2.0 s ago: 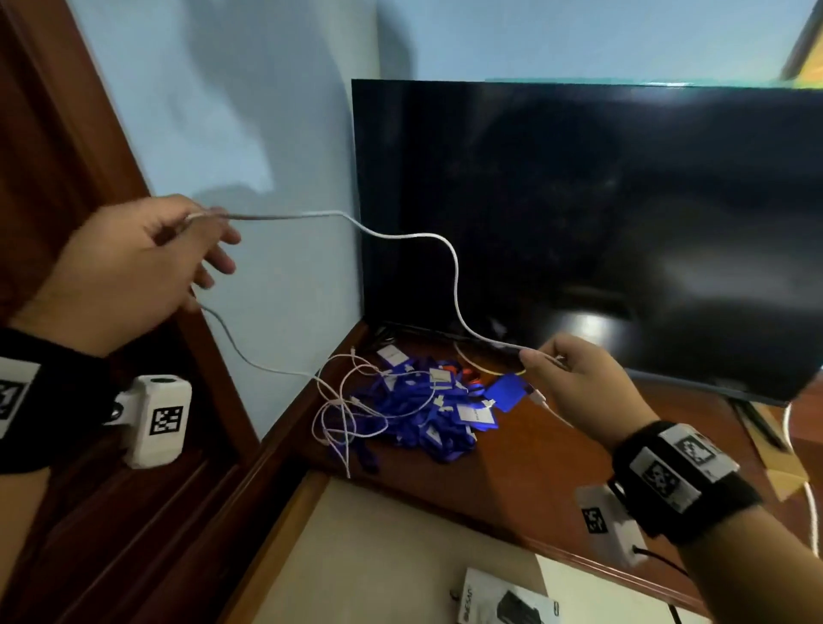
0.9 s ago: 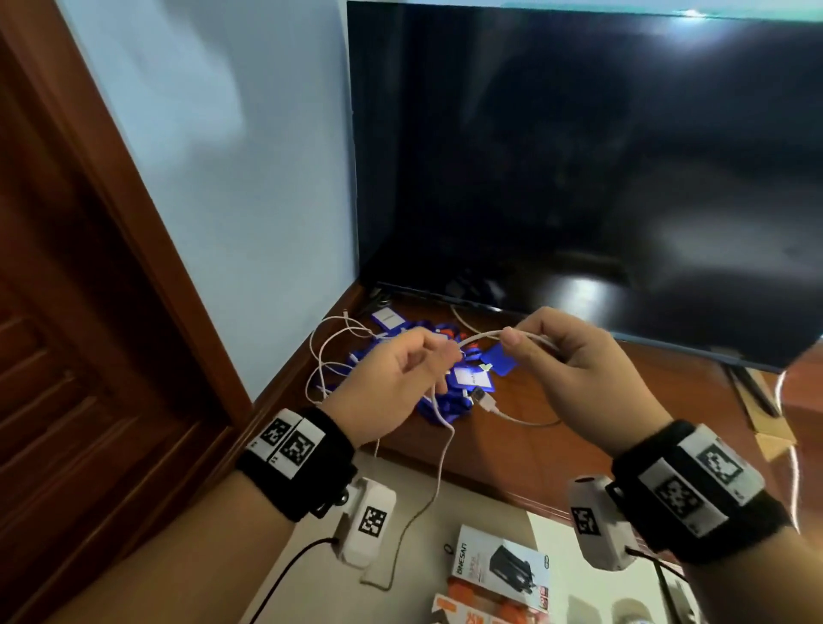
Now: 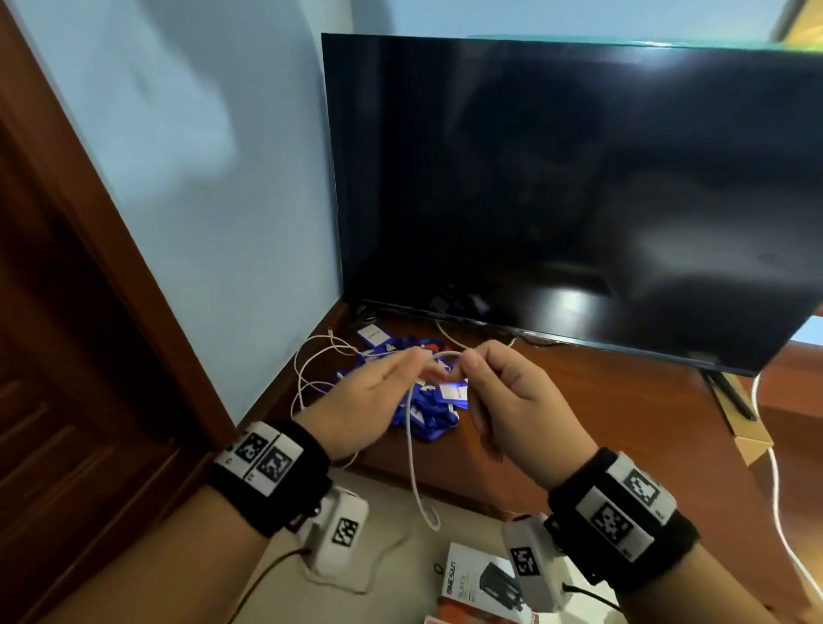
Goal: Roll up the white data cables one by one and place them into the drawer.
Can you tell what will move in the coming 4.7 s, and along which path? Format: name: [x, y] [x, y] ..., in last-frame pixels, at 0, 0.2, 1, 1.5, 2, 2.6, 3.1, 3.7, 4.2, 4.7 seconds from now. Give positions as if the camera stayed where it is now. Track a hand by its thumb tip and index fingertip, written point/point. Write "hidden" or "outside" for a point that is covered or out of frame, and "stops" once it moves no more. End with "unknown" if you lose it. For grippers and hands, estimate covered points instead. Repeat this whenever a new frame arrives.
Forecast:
white data cable: [411, 463] [412, 450] [433, 496] [453, 376] [529, 328] [510, 322] [573, 205] [506, 297] [619, 236] [493, 337]
left hand: [423, 352]/[446, 378] [421, 340]/[418, 382] [465, 360]/[450, 406] [459, 328]/[434, 379] [469, 332]/[443, 388] [497, 268]/[482, 342] [472, 265]/[451, 332] [484, 224]/[447, 302] [476, 333]/[442, 384] [454, 258]/[398, 307]
right hand: [466, 353]/[460, 383] [487, 339]/[476, 372] [526, 280]/[475, 287] [463, 376]/[467, 421] [549, 264]/[536, 301] [518, 299]/[510, 332] [625, 172]/[595, 222] [525, 307]/[521, 355] [694, 143]/[659, 186] [517, 325]/[526, 369]

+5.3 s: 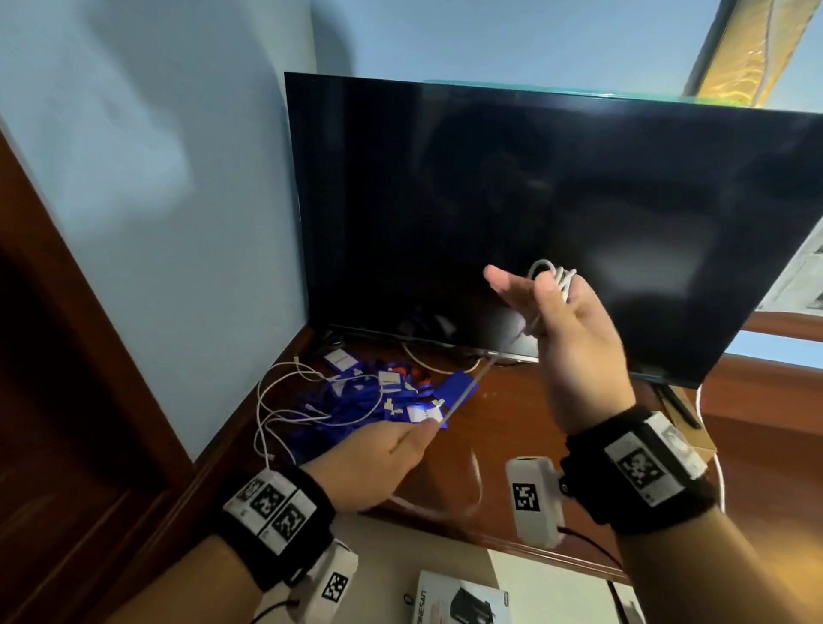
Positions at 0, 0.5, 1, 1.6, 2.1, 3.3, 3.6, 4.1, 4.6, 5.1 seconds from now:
white data cable: [553, 277] [425, 427] [502, 339] [426, 435] [431, 433] [392, 473] [372, 489] [348, 457] [352, 453] [378, 460]
left hand: [441, 422]/[409, 463] [401, 332]/[361, 379] [432, 452]/[405, 493] [402, 395]/[425, 400] [393, 410]/[380, 430] [371, 433]/[391, 455] [363, 437]/[366, 467] [329, 426]/[336, 452] [337, 432]/[344, 431] [361, 437]/[368, 441]
right hand: [543, 276]/[514, 284] [441, 385]/[424, 453] [492, 338]/[471, 346] [435, 419]/[452, 468] [450, 392]/[452, 441] [395, 431]/[388, 462] [377, 435]/[365, 463] [375, 472]/[361, 494] [402, 456]/[397, 450] [398, 455]/[381, 454]

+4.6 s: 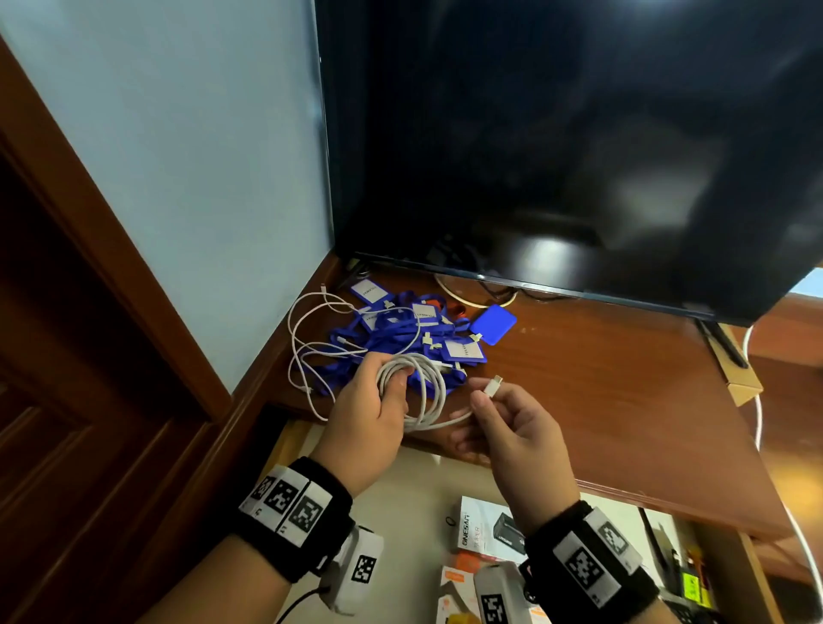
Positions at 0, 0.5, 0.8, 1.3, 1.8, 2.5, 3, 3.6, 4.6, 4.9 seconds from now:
white data cable: [419, 391] [453, 401] [462, 404] [480, 419] [467, 432] [439, 438] [388, 478] [321, 563] [311, 559] [305, 555]
left hand: [402, 369]/[407, 367] [432, 375]/[442, 380] [442, 380]/[445, 381] [463, 411]/[461, 402] [462, 405]/[463, 410] [436, 418]/[436, 420] [379, 450]/[384, 464] [329, 536]/[325, 538] [315, 540]/[312, 527] [299, 538]/[298, 515]
right hand: [477, 396]/[469, 389] [474, 395]/[456, 394] [488, 413]/[472, 410] [484, 420]/[489, 380] [474, 420]/[469, 396] [480, 393]/[490, 392] [440, 432]/[447, 433] [361, 544]/[356, 539] [304, 575]/[332, 573] [300, 570]/[330, 547]

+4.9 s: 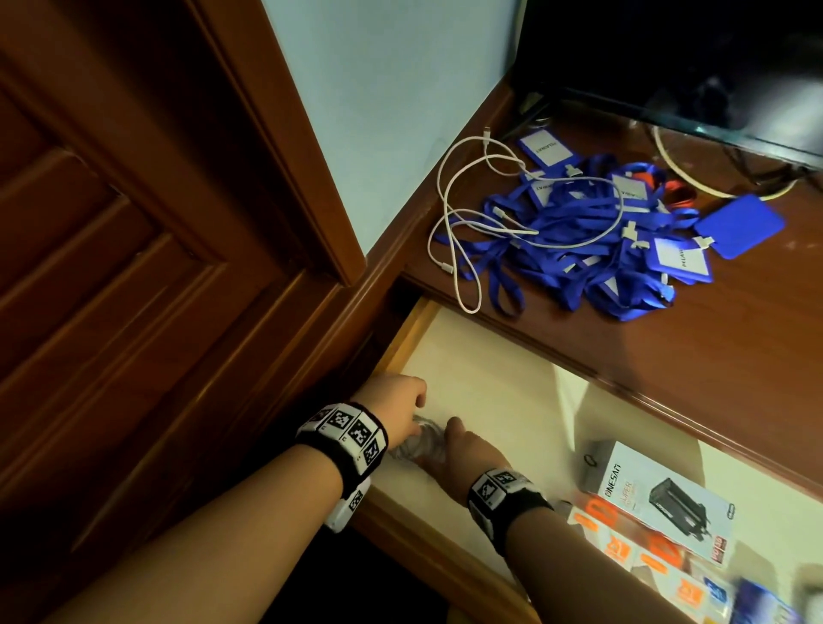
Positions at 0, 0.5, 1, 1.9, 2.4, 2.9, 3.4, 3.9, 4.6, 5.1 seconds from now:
white data cable: [422, 441] [417, 448] [474, 389] outside outside outside outside outside outside outside
left hand: [419, 425]/[420, 402] [408, 417]/[411, 416] [452, 354]/[467, 325] [807, 306]/[789, 282] outside [790, 129]/[794, 128] [719, 423]/[776, 281] outside outside/[686, 11] [792, 13]/outside
right hand: [415, 452]/[446, 439] [437, 441]/[450, 439] [508, 405]/[506, 376] outside unknown

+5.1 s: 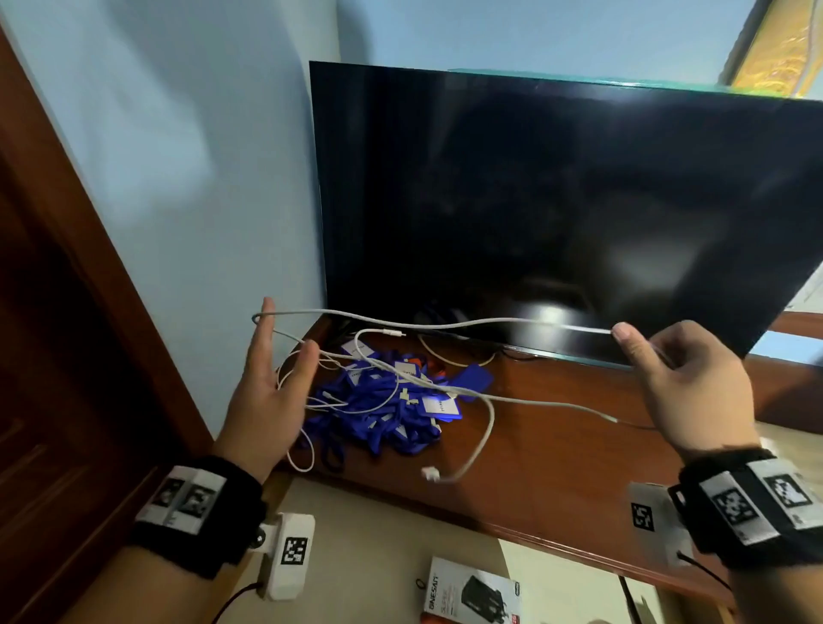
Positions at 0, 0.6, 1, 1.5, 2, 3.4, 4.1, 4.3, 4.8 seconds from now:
white data cable: [418, 367] [473, 366] [482, 380] [524, 397] [436, 463] [425, 441] [456, 375] [437, 450] [534, 363]
left hand: [309, 338]/[276, 297] [292, 409]/[307, 368] [261, 389]/[261, 386] [285, 475]/[291, 481] [464, 372]/[467, 357] [437, 345]/[438, 397] [410, 288]/[398, 330] [454, 346]/[439, 380] [497, 382]/[481, 430]
right hand: [620, 327]/[647, 361] [718, 303]/[740, 337] [735, 286]/[751, 319] [659, 270]/[685, 295] [492, 333]/[511, 357] [488, 373]/[504, 401] [483, 374]/[489, 418] [494, 319]/[457, 321] [548, 285]/[547, 308]

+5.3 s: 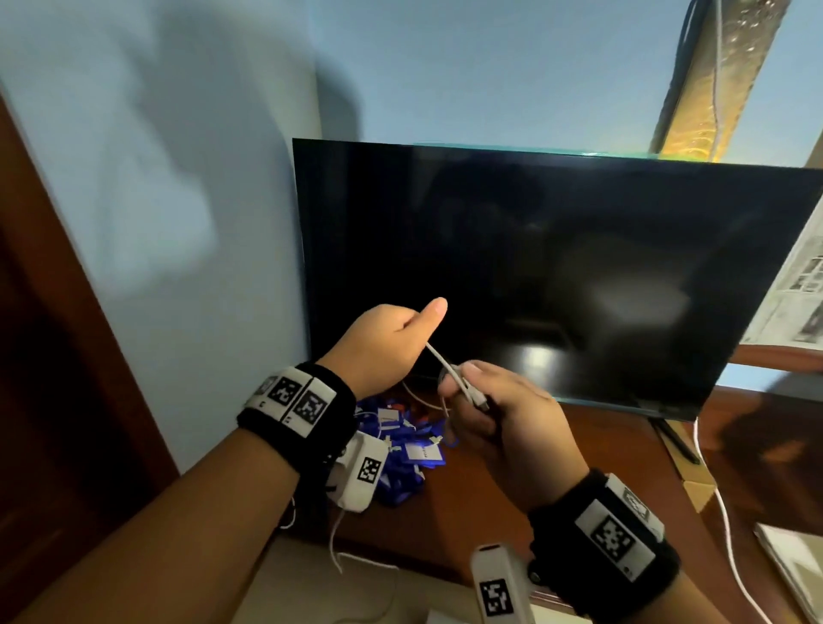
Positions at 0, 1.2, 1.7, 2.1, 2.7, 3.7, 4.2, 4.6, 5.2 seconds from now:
white data cable: [457, 377] [453, 378] [513, 334] [483, 389] [526, 332] [462, 431] [486, 369] [489, 370] [433, 421]
left hand: [444, 301]/[406, 353] [440, 291]/[393, 341] [455, 384]/[437, 435] [456, 349]/[435, 409] [469, 386]/[444, 435] [425, 350]/[410, 398] [437, 424]/[413, 472] [456, 428]/[431, 483] [424, 339]/[393, 388]
right hand: [463, 369]/[441, 397] [476, 378]/[462, 417] [543, 282]/[524, 299] [491, 354]/[488, 375] [558, 279]/[535, 296] [449, 396]/[460, 432] [503, 327]/[485, 353] [486, 347]/[467, 355] [442, 392]/[428, 437]

